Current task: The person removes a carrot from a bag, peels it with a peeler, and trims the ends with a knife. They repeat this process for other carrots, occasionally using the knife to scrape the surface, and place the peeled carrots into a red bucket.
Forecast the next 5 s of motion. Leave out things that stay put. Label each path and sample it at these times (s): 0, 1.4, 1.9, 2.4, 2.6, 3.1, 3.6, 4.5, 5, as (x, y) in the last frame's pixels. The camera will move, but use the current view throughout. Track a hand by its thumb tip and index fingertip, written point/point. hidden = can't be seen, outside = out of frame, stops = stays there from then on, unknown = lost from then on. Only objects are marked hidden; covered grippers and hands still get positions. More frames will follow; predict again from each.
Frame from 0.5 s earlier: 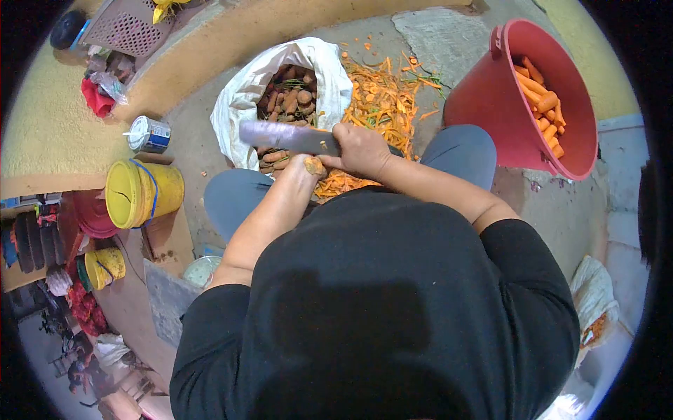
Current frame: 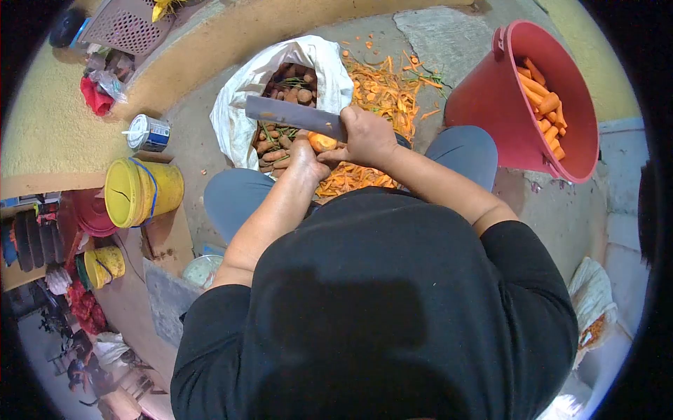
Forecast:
large knife with black handle: (321, 122) (348, 116) (378, 160) (453, 75) (386, 117) (339, 115) (339, 115) (339, 115) hidden
peeled orange carrot: (322, 142) (319, 136) (338, 128) hidden hidden hidden hidden hidden hidden
pink Y-shaped peeler: hidden (292, 142) (310, 125) (283, 97) (282, 86) (294, 79) (312, 115) (348, 73) (346, 61)
thick unpeeled carrot: hidden hidden hidden hidden hidden hidden (327, 94) (304, 107) (325, 110)
left hand: (309, 126)/(331, 124) (302, 129)/(324, 130) (325, 117)/(318, 116) (304, 105)/(298, 109) (305, 94)/(294, 97) (311, 88)/(307, 85) (317, 99)/(326, 97) (293, 92)/(314, 91) (314, 93)/(334, 97)
right hand: (324, 158)/(349, 123) (332, 127)/(350, 128) (345, 136)/(347, 142) (449, 40)/(439, 43) (367, 89)/(371, 102) (348, 114)/(358, 118) (345, 92)/(337, 109) (361, 67)/(360, 66) (366, 41)/(361, 46)

